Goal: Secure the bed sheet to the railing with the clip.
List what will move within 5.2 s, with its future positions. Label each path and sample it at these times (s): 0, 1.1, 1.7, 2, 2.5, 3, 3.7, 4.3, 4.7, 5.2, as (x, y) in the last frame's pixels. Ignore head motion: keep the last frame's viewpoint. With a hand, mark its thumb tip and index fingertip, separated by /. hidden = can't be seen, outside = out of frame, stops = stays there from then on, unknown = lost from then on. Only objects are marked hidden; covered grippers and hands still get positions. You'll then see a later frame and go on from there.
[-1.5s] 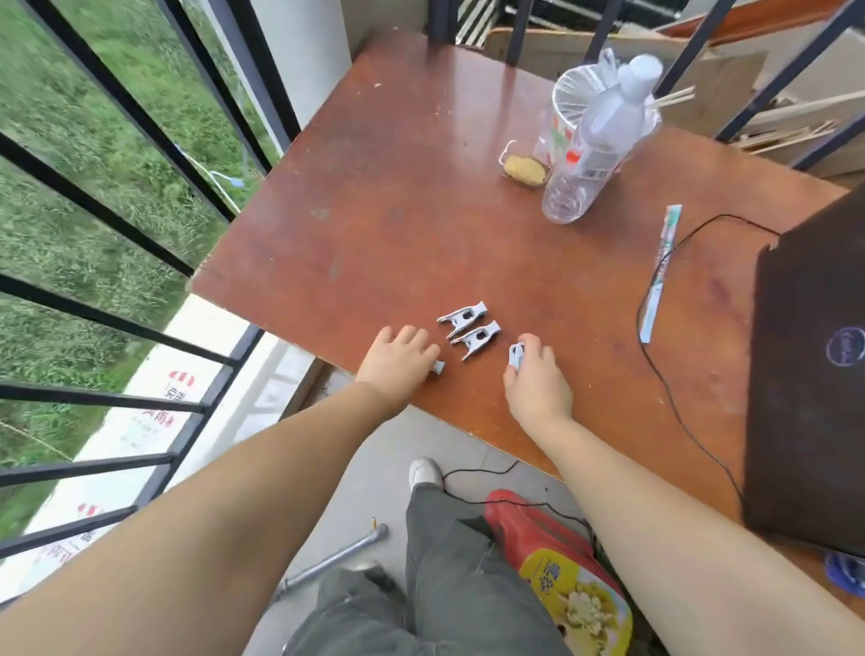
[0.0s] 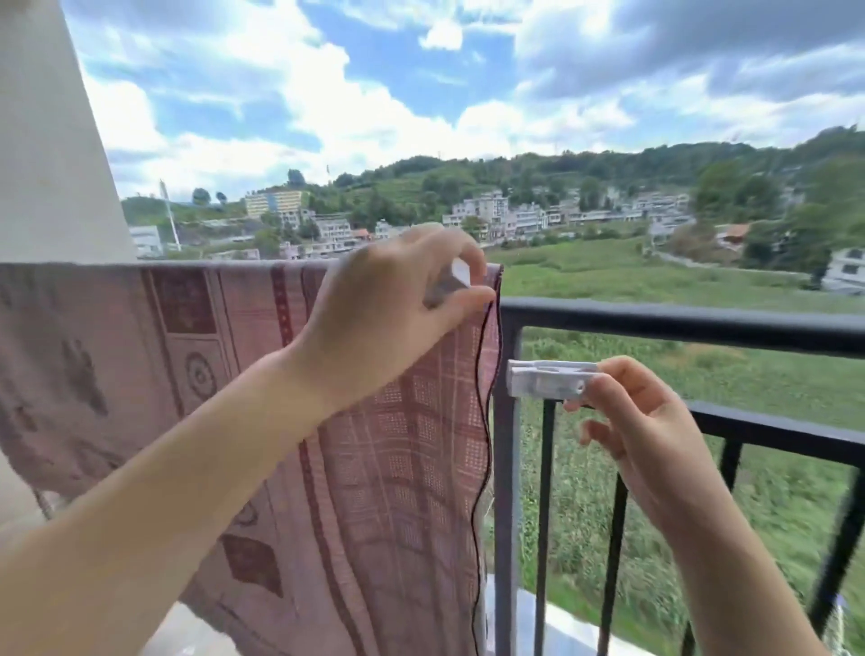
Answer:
gray plastic clip: (551, 380) (524, 274) (520, 302) stops
gray plastic clip: (451, 279) (463, 226) (530, 576) outside (487, 591) (485, 647) (498, 596) (544, 586) (545, 651) outside
pink patterned bed sheet: (270, 453) (266, 444) (292, 423) (292, 423) (307, 395) (305, 391) (303, 398) (340, 418) (326, 412) (345, 413)
left hand: (498, 291)/(481, 260) (508, 250)/(493, 254) (560, 569)/(544, 506) outside/(546, 609) (501, 615)/(475, 638) outside outside (516, 632)/(500, 649) (477, 646)/(480, 651) (492, 606)/(491, 606)
right hand: (585, 379)/(579, 396) (540, 261)/(538, 277) (527, 599)/(520, 589) outside (485, 600)/(463, 598) outside/(455, 635) (473, 588)/(468, 584) (518, 575)/(518, 585) (535, 595)/(538, 606) outside

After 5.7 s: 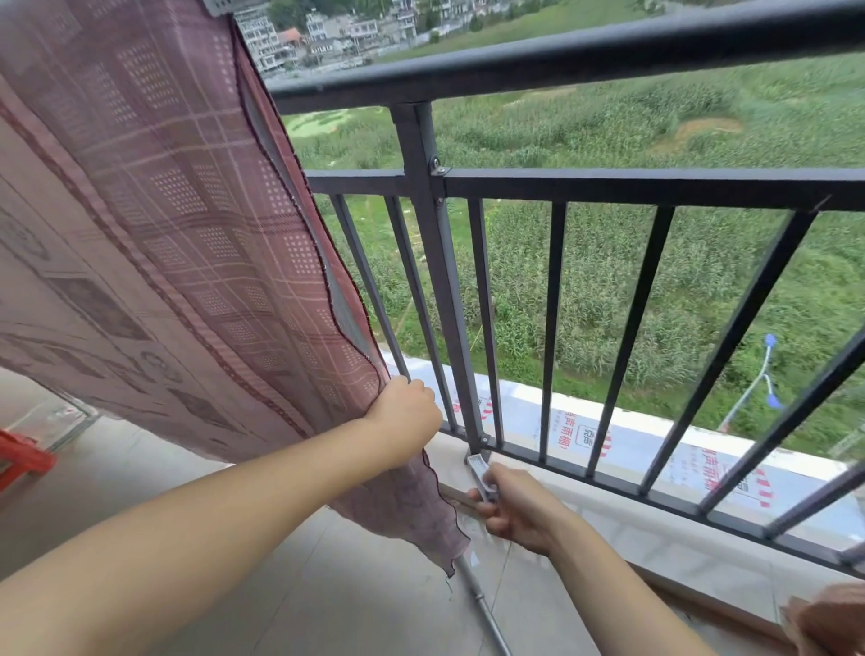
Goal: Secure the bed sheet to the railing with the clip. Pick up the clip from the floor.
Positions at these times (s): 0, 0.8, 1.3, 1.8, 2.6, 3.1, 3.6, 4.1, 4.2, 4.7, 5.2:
gray plastic clip: (481, 476) (437, 437) (435, 426) (435, 426) (435, 426) (435, 426) hidden hidden hidden hidden hidden
gray plastic clip: hidden hidden hidden outside outside (539, 596) outside outside outside outside outside
gray plastic clip: hidden hidden hidden outside outside (620, 621) (156, 603) (34, 604) (43, 559) outside outside
pink patterned bed sheet: (176, 257) (175, 249) (329, 399) stops
left hand: (409, 412)/(419, 411) (410, 407)/(417, 410) (585, 465)/(579, 449) outside outside (548, 614)/(536, 583) outside outside outside outside outside
right hand: (482, 484)/(478, 482) (442, 439)/(446, 443) (618, 536)/(624, 487) outside outside (597, 611)/(614, 615) (154, 603)/(180, 600) (35, 610)/(55, 603) (46, 563)/(59, 564) outside outside

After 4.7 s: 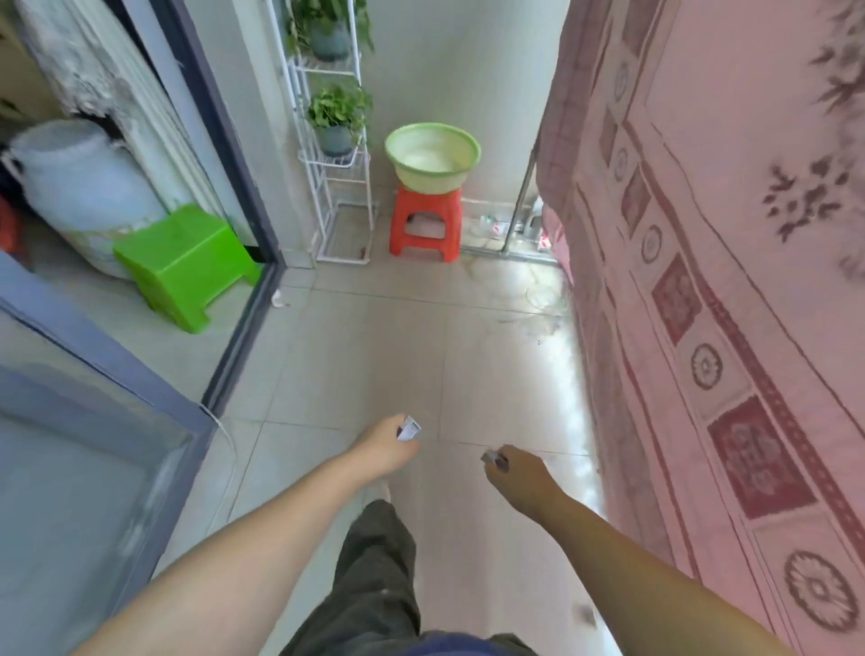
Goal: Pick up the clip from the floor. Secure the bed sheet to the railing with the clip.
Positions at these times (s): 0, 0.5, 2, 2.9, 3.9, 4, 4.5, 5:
gray plastic clip: (408, 429) (411, 180) outside outside (568, 9) (569, 13) (560, 17) (560, 17)
gray plastic clip: (495, 460) (470, 200) outside outside hidden hidden hidden hidden
pink patterned bed sheet: (730, 298) (730, 298) outside outside outside outside outside (629, 2)
left hand: (413, 439)/(407, 444) (411, 196)/(407, 187) outside outside (570, 30)/(569, 24) (571, 30)/(569, 24) (574, 28)/(576, 29) (580, 29)/(585, 28)
right hand: (487, 458)/(502, 476) (464, 193)/(462, 211) outside outside (573, 18)/(570, 19) (573, 21)/(570, 22) (563, 25)/(564, 24) (564, 27)/(565, 21)

